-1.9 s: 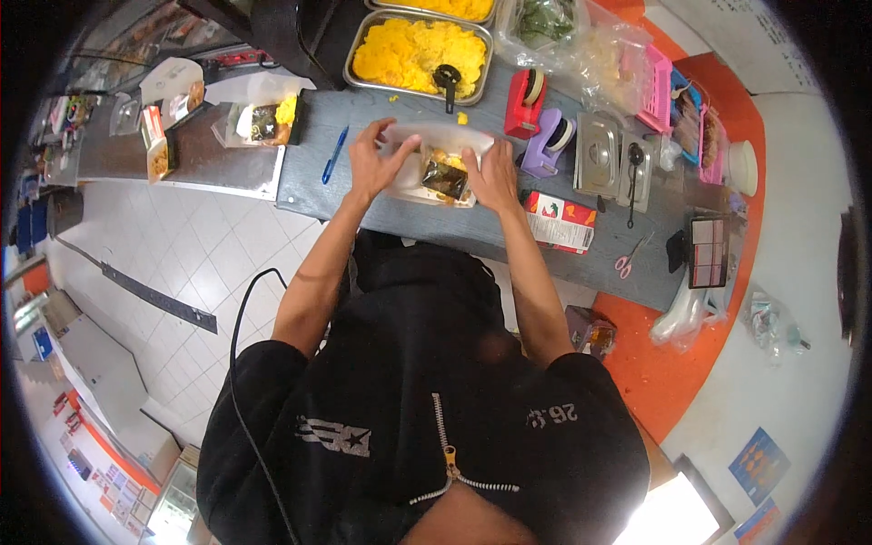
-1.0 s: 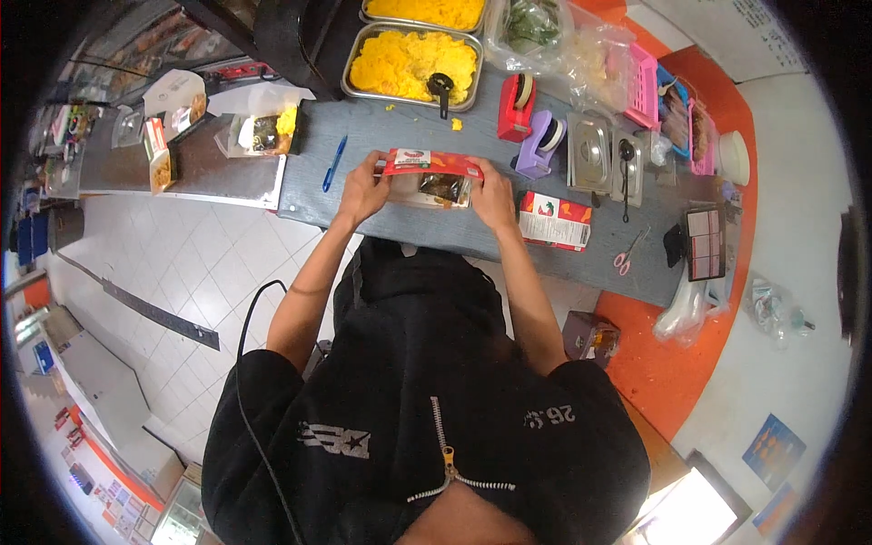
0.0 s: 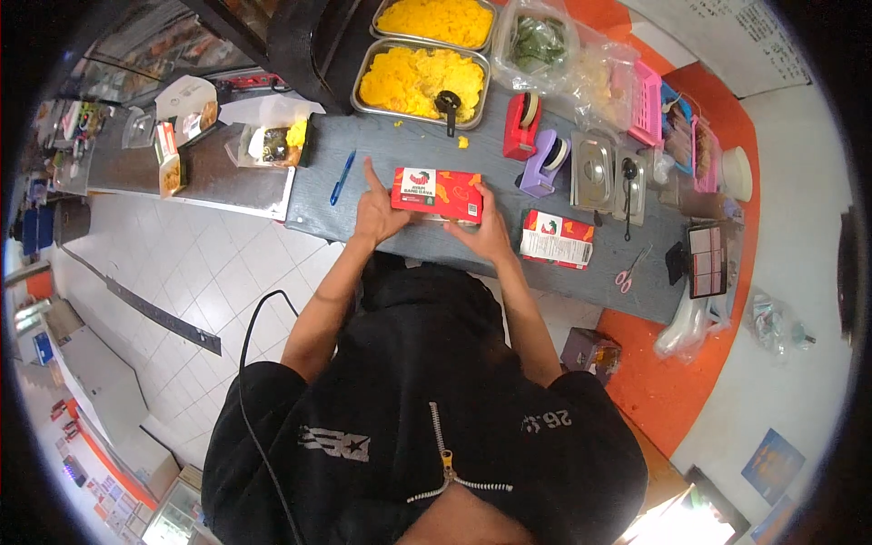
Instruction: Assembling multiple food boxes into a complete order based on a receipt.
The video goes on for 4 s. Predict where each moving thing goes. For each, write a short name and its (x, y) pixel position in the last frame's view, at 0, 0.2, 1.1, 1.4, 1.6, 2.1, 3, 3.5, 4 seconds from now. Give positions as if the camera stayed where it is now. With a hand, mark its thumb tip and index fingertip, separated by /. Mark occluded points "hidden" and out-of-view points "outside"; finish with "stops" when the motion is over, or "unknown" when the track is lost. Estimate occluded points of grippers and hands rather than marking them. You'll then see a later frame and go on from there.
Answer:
red printed meal box: (437, 193) (438, 196) (438, 202) (438, 201) (426, 201) (437, 206) (418, 196) stops
left hand: (415, 203)/(382, 166) (417, 217)/(396, 173) (417, 218)/(415, 187) (406, 225)/(423, 188) (390, 218)/(409, 185) (405, 232)/(427, 200) (402, 229)/(411, 195) (408, 228)/(415, 196) (410, 229)/(419, 195)
right hand: (458, 213)/(476, 188) (462, 212)/(481, 188) (464, 220)/(466, 184) (467, 232)/(444, 193) (449, 232)/(423, 192) (440, 232)/(445, 193) (530, 185)/(530, 183) (461, 213)/(462, 209) (423, 226)/(430, 240)

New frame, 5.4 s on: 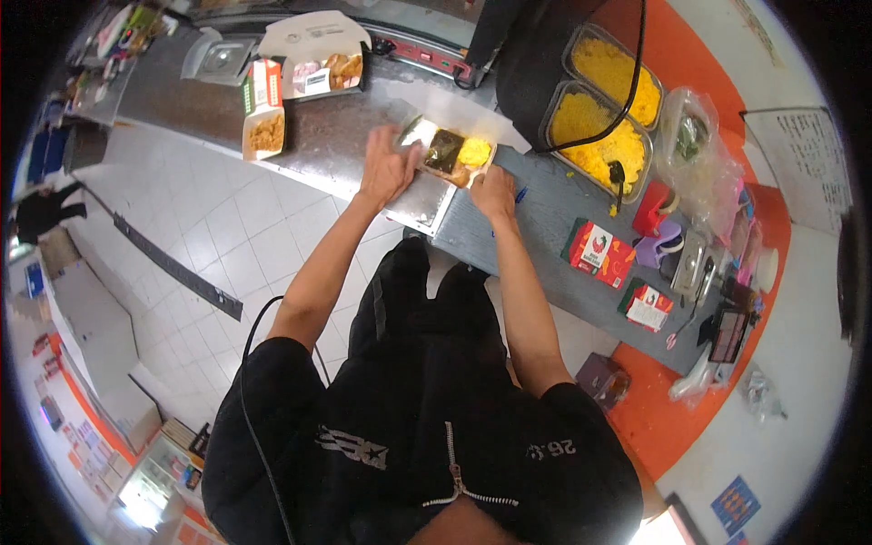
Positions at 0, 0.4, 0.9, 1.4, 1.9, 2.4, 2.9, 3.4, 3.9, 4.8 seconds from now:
red printed meal box: (447, 151) (464, 195) (488, 215) (491, 216) (491, 213) (493, 216) (488, 220) (487, 221) (491, 215) (484, 214)
left hand: (410, 150)/(412, 143) (435, 188)/(417, 164) (455, 210)/(435, 204) (442, 186)/(415, 171) (462, 195)/(452, 162) (470, 184)/(459, 176) (449, 229)/(450, 210) (442, 228)/(444, 208) (450, 216)/(446, 193) (452, 210)/(445, 201)
right hand: (476, 175)/(483, 178) (495, 222)/(500, 228) (516, 234)/(520, 238) (546, 208)/(561, 196) (522, 219)/(528, 191) (530, 201)/(535, 197) (516, 244)/(527, 218) (519, 245)/(530, 220) (528, 230)/(536, 206) (513, 219)/(522, 202)

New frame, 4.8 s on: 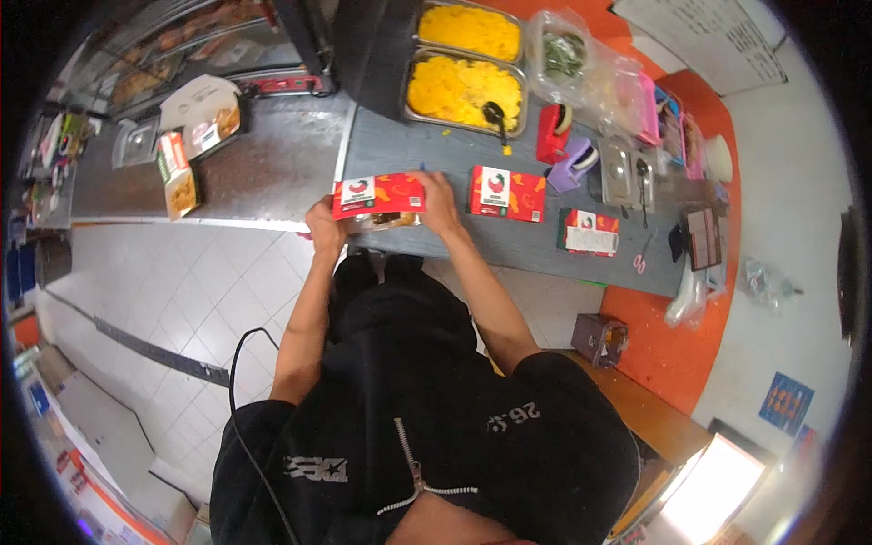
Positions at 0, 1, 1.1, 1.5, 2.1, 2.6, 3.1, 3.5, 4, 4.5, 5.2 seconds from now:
red printed meal box: (380, 199) (381, 196) (380, 197) (382, 198) (389, 206) (392, 213) (391, 207) (390, 211) (399, 207) (392, 207) (401, 207)
left hand: (350, 206)/(342, 200) (348, 203)/(341, 201) (347, 204)/(340, 201) (357, 209)/(334, 190) (372, 226)/(348, 200) (369, 238)/(371, 204) (364, 232)/(371, 194) (381, 250)/(390, 202) (384, 242)/(392, 205) (373, 243)/(377, 204) (392, 236)/(392, 205)
right hand: (410, 195)/(412, 176) (407, 203)/(408, 171) (406, 201)/(407, 171) (407, 205)/(413, 172) (408, 214)/(420, 180) (422, 232)/(406, 194) (421, 233)/(389, 192) (416, 241)/(394, 209) (510, 202)/(522, 194) (563, 176)/(556, 175) (518, 196)/(516, 193)

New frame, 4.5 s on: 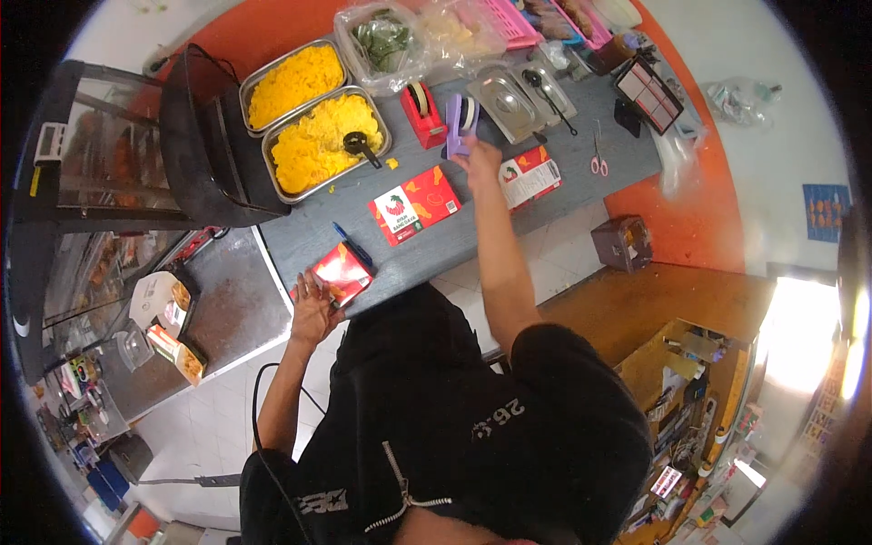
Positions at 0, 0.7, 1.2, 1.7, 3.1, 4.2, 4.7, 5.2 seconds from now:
red printed meal box: (337, 277) (338, 276) (339, 273) (335, 278) (411, 201) stops
open box of fried chicken and wrapped rice: (165, 305) (165, 305) (165, 305) (165, 305) (165, 305) (293, 264) (281, 261) (281, 261)
small carton of chicken bites: (178, 356) (178, 356) (178, 356) (178, 356) (178, 356) (230, 290) (236, 285) (240, 289)
white paper receipt: (174, 315) (174, 315) (174, 315) (174, 315) (174, 315) (174, 315) (311, 266) (336, 234)
left hand: (343, 313)/(325, 281) (350, 301)/(333, 276) (351, 301)/(335, 271) (340, 303)/(319, 269) (222, 314)/(215, 312) (259, 296)/(258, 302) (265, 292)/(261, 293) (326, 264)/(302, 234)
right hand: (465, 141)/(460, 144) (421, 201)/(420, 198) (357, 285)/(366, 291) (383, 302)/(399, 292) (269, 280)/(281, 276) (345, 246)/(360, 251) (306, 274)/(315, 269) (324, 212)/(330, 204)

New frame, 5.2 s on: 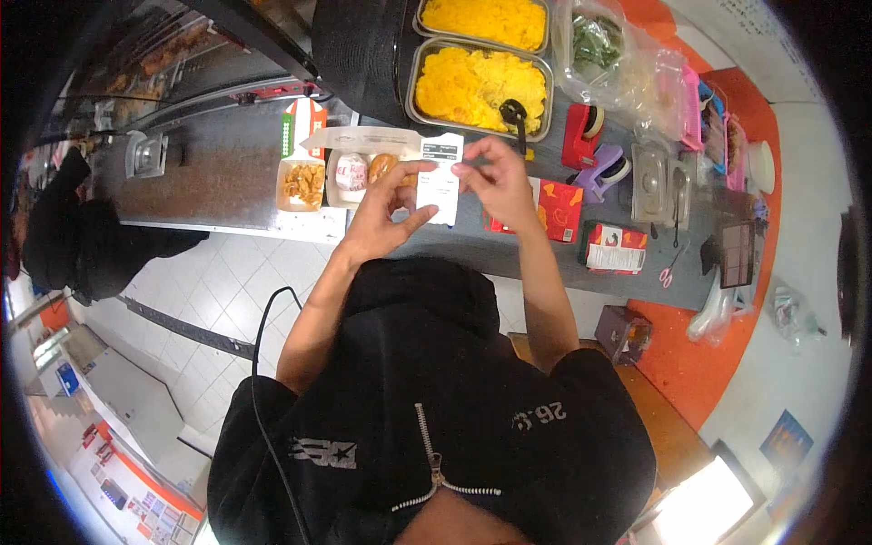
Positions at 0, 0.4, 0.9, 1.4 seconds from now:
white paper receipt: (439, 178) (448, 174) (492, 178) (504, 167)
black serving scoop: (514, 114) (514, 115) (495, 100) (495, 122)
left hand: (432, 212)/(427, 166) (448, 198)/(446, 153) (487, 171)/(480, 168) (477, 143)/(482, 147)
right hand: (460, 160)/(469, 156) (513, 131)/(527, 126) (514, 115)/(510, 98) (517, 132)/(495, 117)

